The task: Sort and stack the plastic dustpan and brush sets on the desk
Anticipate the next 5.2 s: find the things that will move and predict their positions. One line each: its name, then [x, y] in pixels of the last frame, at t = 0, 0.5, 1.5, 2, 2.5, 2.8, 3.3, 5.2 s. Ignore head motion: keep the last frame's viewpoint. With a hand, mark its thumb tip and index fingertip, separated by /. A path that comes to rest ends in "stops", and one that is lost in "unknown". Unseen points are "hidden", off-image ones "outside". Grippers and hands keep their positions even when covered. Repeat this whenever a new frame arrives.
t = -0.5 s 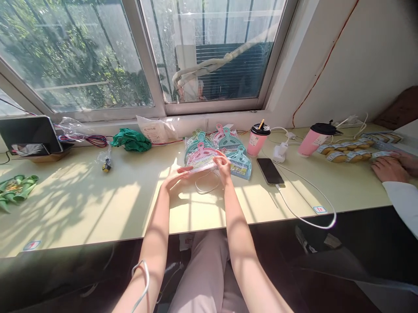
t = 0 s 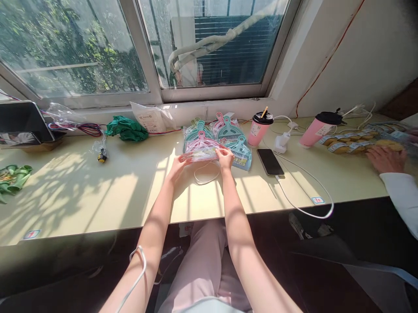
pink packaged dustpan and brush set: [202, 150] [200, 151] [193, 148] [168, 155] [141, 162] stops
teal dustpan: [240, 155] [240, 155] [240, 155] [232, 161] [229, 157] [228, 155] [205, 147] [183, 145]
teal hand brush: [240, 151] [240, 151] [240, 151] [232, 157] [230, 155] [229, 151] [205, 145] [183, 142]
yellow printed label card: [240, 160] [240, 160] [240, 160] [233, 166] [226, 162] [225, 159] [206, 157] [185, 151]
clear plastic packaging bag: [240, 156] [240, 156] [240, 156] [233, 161] [230, 158] [228, 155] [204, 150] [186, 148]

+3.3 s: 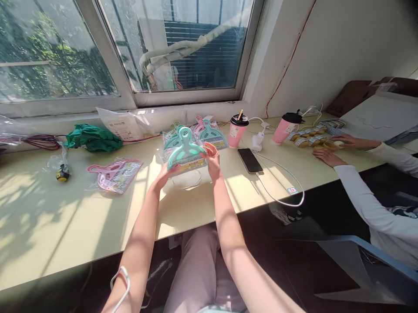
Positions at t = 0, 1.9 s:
teal dustpan: [187, 155] [164, 154]
teal hand brush: [187, 152] [164, 151]
yellow printed label card: [189, 164] [167, 161]
clear plastic packaging bag: [186, 157] [168, 156]
left hand: [179, 166]/[180, 157] [159, 156]/[168, 156]
right hand: [201, 150]/[203, 144] [177, 161]/[179, 165]

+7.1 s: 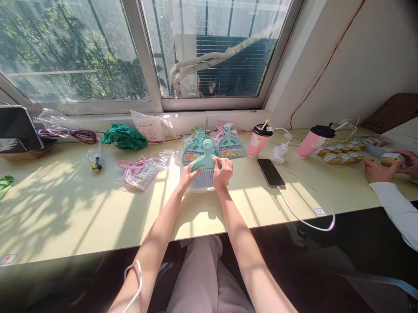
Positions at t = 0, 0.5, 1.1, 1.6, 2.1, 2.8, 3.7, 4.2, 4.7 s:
teal dustpan: [204, 170] [204, 169] [194, 158] [189, 159] [193, 156] [197, 158] [199, 159] [206, 157] [207, 157]
teal hand brush: [204, 168] [204, 168] [193, 158] [189, 159] [191, 155] [196, 155] [198, 156] [204, 154] [206, 153]
yellow printed label card: hidden hidden [230, 163] [222, 159] [200, 160] [203, 163] [205, 165] [211, 163] [213, 162]
left hand: [203, 167]/[202, 161] [200, 164]/[199, 161] [184, 158]/[184, 158] [183, 159]/[180, 157] [191, 159]/[189, 155] [199, 170]/[195, 158] [199, 169]/[196, 157] [167, 169]/[168, 167] [163, 170]/[165, 164]
right hand: [215, 157]/[213, 159] [211, 158]/[212, 159] [223, 161]/[223, 159] [222, 163]/[227, 158] [200, 162]/[201, 164] [202, 165]/[210, 165] [204, 163]/[205, 160] [209, 160]/[210, 159] [211, 162]/[212, 160]

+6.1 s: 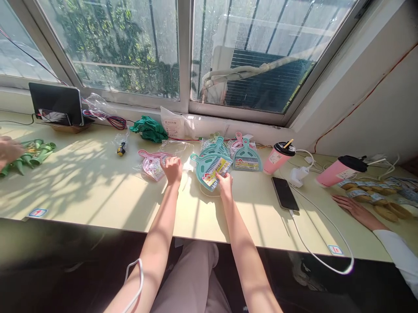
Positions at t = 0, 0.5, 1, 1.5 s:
clear plastic packaging bag: [178, 155] [186, 143] [185, 136] [185, 147]
left hand: [179, 160]/[182, 161] [191, 161]/[194, 162] [193, 161]/[195, 161] [187, 157]/[190, 157]

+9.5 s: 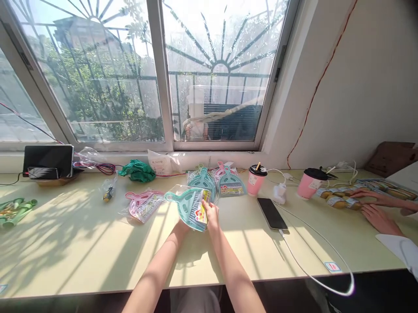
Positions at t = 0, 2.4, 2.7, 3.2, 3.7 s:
teal dustpan: [192, 208] [205, 191] [199, 189] [203, 191] [202, 192]
teal hand brush: [190, 206] [204, 188] [199, 186] [202, 188] [201, 189]
yellow printed label card: [202, 207] [210, 201] [204, 197] stops
clear plastic packaging bag: [186, 206] [204, 191] [197, 190] [201, 191] [200, 192]
left hand: [195, 195]/[204, 193] [203, 201]/[199, 197] [199, 199]/[196, 197] [205, 203]/[197, 196] [203, 203]/[196, 198]
right hand: [200, 198]/[202, 202] [215, 193]/[213, 194] [202, 200]/[206, 194] [205, 200]/[211, 196] [204, 198]/[210, 195]

